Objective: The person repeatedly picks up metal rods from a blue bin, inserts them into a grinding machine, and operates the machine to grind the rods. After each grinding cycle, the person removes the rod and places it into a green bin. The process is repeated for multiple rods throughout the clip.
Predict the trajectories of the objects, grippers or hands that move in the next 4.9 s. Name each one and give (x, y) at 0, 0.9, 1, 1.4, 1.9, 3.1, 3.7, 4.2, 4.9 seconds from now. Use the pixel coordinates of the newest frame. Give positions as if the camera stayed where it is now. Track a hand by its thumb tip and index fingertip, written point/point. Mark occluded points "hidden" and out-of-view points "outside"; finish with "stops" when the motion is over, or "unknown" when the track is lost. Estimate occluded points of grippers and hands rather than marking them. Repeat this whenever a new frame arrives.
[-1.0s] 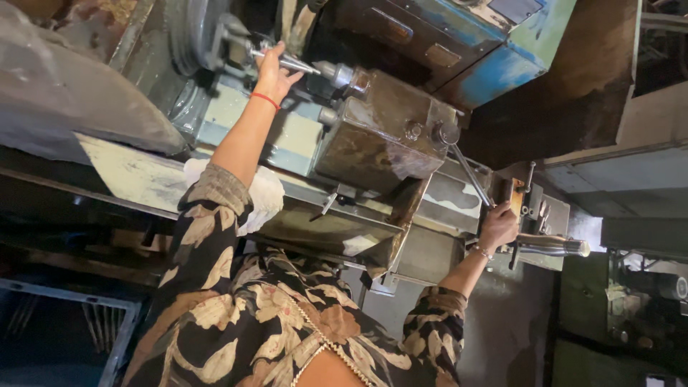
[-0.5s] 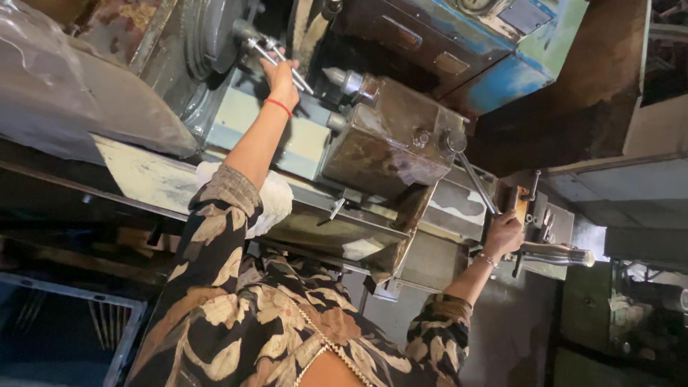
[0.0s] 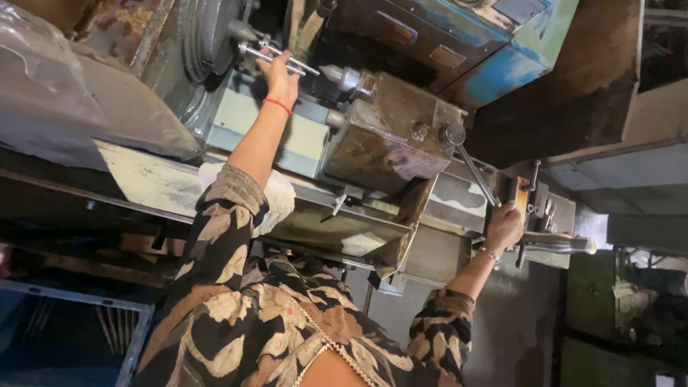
ground steel rod: (271, 60) (255, 46) (265, 44) (178, 212) (36, 359) outside outside outside outside
metal ring clamp with pin: (245, 48) (234, 34) (235, 20) (192, 194) (57, 334) outside (84, 379) (172, 370) outside
long metal tailstock lever: (476, 174) (484, 195) stops
left hand: (291, 37)/(262, 25) (267, 17)/(255, 21) (272, 13)/(268, 25) (214, 200)/(207, 213) (78, 316)/(74, 327) outside outside outside outside
right hand: (516, 190)/(509, 204) (491, 261)/(478, 262) (432, 276)/(425, 287) (391, 295)/(384, 288) (143, 319)/(148, 329) outside (107, 386)/(109, 374) (176, 379)/(178, 366) outside

